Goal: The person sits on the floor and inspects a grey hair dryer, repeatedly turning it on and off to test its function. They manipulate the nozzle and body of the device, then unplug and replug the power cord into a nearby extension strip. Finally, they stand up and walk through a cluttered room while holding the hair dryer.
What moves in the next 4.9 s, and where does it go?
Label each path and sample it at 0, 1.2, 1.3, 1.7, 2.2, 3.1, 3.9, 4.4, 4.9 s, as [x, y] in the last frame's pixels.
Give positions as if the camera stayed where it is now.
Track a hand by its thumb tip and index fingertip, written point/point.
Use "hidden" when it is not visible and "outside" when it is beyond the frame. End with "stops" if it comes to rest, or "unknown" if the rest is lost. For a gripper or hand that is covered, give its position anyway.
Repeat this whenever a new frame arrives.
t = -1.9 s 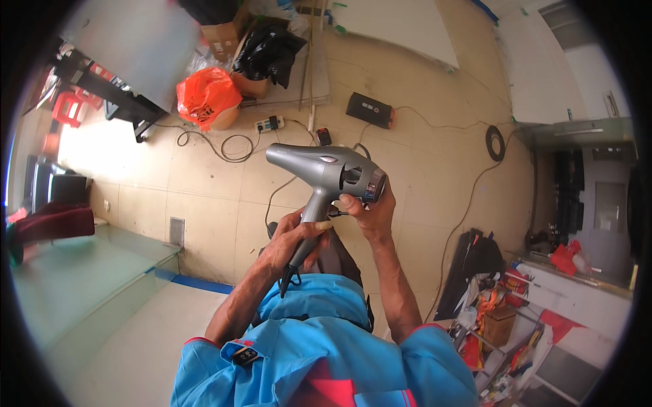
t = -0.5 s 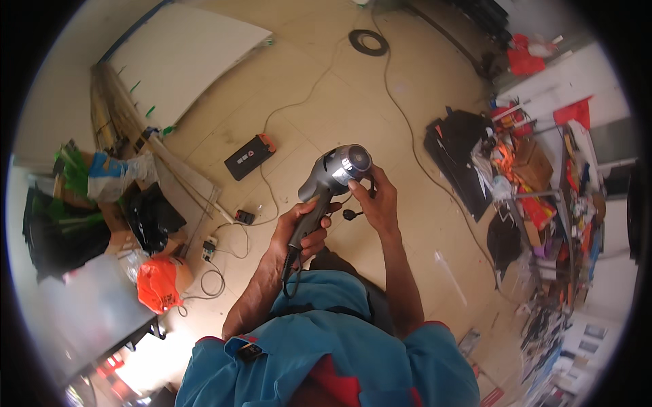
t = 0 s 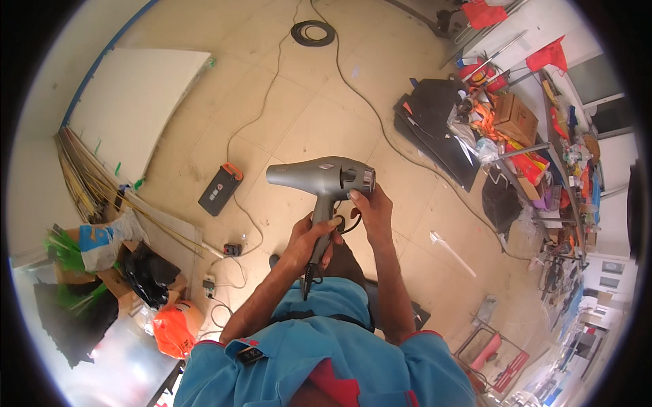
grey hair dryer with black cord: [326, 179] [395, 41] [398, 34] [395, 9] outside outside outside outside outside
left hand: [333, 221]/[335, 223] [397, 61]/[390, 62] [400, 52]/[391, 54] [402, 20]/[395, 22] outside/[404, 1] outside outside outside outside
right hand: [351, 191]/[355, 185] [418, 52]/[412, 53] [420, 44]/[413, 45] [413, 20]/[408, 22] outside outside outside outside outside

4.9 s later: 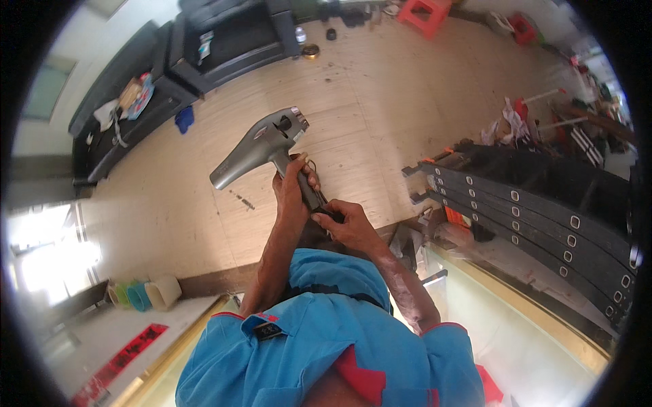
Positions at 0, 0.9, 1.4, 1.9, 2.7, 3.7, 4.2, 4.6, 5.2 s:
grey hair dryer with black cord: [270, 140] outside outside outside [512, 12] [555, 47] [570, 56] [583, 70] [588, 72]
left hand: [302, 158]/[302, 162] [397, 11]/[395, 15] outside outside/[468, 1] [510, 13]/[508, 17] [551, 41]/[550, 42] [565, 48]/[563, 49] [577, 57]/[575, 56] [586, 63]/[583, 63]
right hand: [316, 219]/[321, 220] [391, 42]/[387, 49] [438, 8]/[430, 14] [470, 7]/[466, 10] [510, 18]/[508, 20] [551, 43]/[547, 43] [566, 53]/[564, 53] [579, 68]/[577, 67] [585, 71]/[583, 70]

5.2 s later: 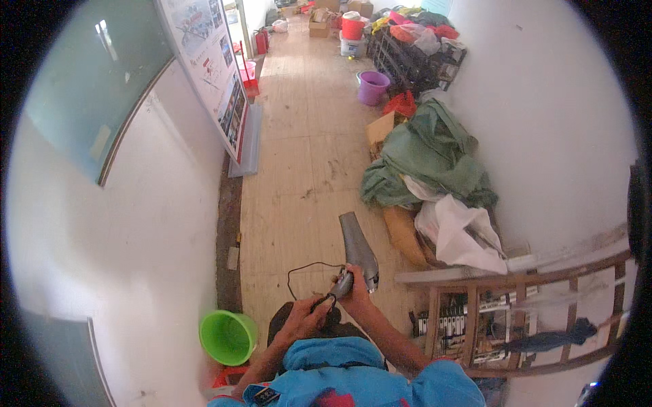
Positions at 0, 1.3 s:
grey hair dryer with black cord: [359, 258] [330, 49]
left hand: [330, 305]/[328, 312] [308, 50]/[311, 55]
right hand: [350, 266]/[345, 274] [332, 57]/[326, 61]

